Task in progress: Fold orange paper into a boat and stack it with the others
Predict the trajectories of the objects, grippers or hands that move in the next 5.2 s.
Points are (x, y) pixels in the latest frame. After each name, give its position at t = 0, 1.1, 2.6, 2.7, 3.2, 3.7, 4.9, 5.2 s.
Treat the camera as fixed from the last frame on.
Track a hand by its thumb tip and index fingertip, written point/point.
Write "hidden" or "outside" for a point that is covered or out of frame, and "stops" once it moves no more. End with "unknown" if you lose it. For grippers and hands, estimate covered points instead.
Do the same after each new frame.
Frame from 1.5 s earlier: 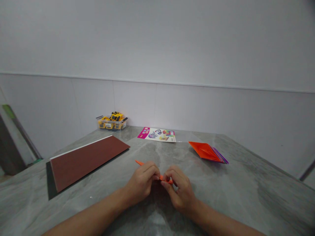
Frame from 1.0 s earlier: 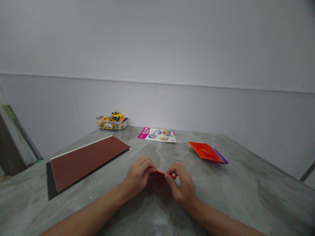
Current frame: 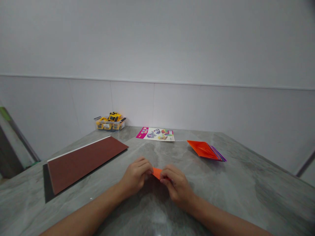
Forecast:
folded orange paper sheet: (157, 173) (158, 171) (160, 171) (161, 171) (161, 170) (163, 169) (161, 168) (161, 168)
left hand: (148, 169)/(151, 176) (150, 170)/(152, 174) (156, 179)/(157, 184) (156, 179)/(157, 185) (157, 180)/(157, 185) (155, 178)/(158, 179) (156, 177)/(162, 182) (157, 177)/(161, 182)

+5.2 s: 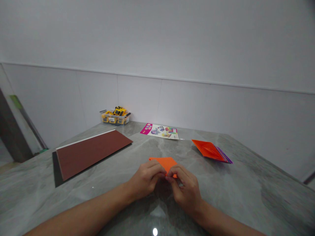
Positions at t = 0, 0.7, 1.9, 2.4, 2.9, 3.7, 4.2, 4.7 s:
left hand: (162, 173)/(167, 178) (162, 173)/(167, 177) (164, 173)/(167, 178) (160, 168)/(163, 173) (165, 176)/(168, 179) (159, 172)/(163, 178) (159, 170)/(163, 177) (158, 169)/(160, 176)
right hand: (171, 176)/(170, 180) (171, 175)/(169, 179) (172, 173)/(167, 177) (170, 170)/(168, 173) (173, 173)/(167, 177) (172, 172)/(167, 177) stops

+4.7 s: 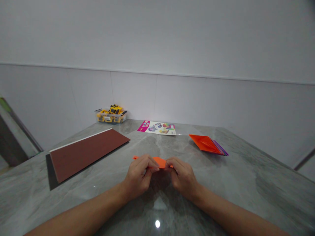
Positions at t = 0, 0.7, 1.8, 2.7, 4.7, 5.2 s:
folded orange paper sheet: (159, 162) (158, 161) (156, 160) (156, 160) hidden (153, 155)
left hand: (155, 166)/(157, 173) (152, 163)/(155, 169) (151, 160)/(152, 166) (148, 158)/(149, 162) unknown
right hand: (172, 167)/(167, 172) (172, 164)/(168, 167) (173, 162)/(169, 165) (173, 162)/(170, 165) unknown

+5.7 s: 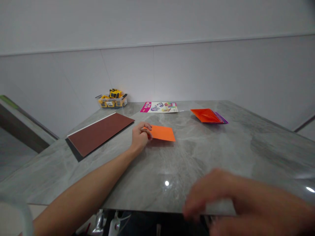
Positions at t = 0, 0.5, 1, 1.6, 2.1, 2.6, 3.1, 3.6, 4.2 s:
folded orange paper sheet: (161, 133) (168, 154) (165, 143) (157, 138) (164, 150) (171, 150) (168, 137) (167, 138) (168, 142)
left hand: (150, 125)/(150, 123) (159, 135)/(157, 127) (158, 132)/(161, 133) (172, 153)/(166, 133) (174, 156)/(176, 151) (171, 141)/(173, 139) (158, 130)/(166, 135) (164, 140)/(169, 140) (164, 142)/(163, 134)

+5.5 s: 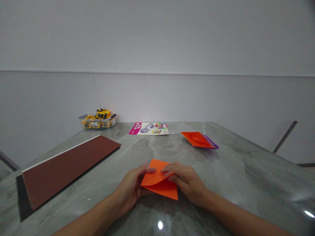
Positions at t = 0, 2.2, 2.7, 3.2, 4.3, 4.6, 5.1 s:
folded orange paper sheet: (160, 178) (171, 198) stops
left hand: (153, 167)/(159, 171) (150, 228)/(160, 178) (148, 229)/(159, 179) (149, 230)/(160, 179) (150, 227)/(160, 176) (149, 228)/(158, 176) (146, 225)/(158, 175)

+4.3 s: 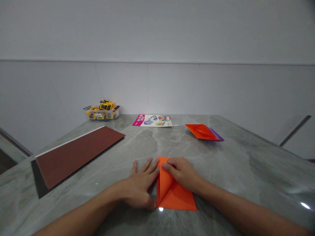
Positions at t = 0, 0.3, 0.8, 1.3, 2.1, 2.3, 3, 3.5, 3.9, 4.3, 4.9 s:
folded orange paper sheet: (174, 185) (173, 185) (173, 184) (173, 184) (171, 183) (171, 183) (171, 178) (166, 169) (167, 169) stops
left hand: (155, 209)/(164, 165) (154, 210)/(162, 164) (151, 207)/(162, 164) (150, 205)/(161, 162) (170, 173)/(175, 167) (171, 181)/(172, 166) (169, 173)/(174, 164) (161, 163)/(162, 154) (159, 161)/(164, 155) (157, 161)/(164, 157) (158, 165)/(166, 164)
right hand: (163, 164)/(171, 175) (163, 164)/(172, 175) (163, 165)/(171, 175) (163, 163)/(172, 173) (169, 159)/(176, 173) (168, 161)/(174, 174) (172, 159)/(176, 171) (173, 159)/(174, 166) (173, 160)/(169, 165) (173, 160)/(169, 166) (174, 157)/(172, 167)

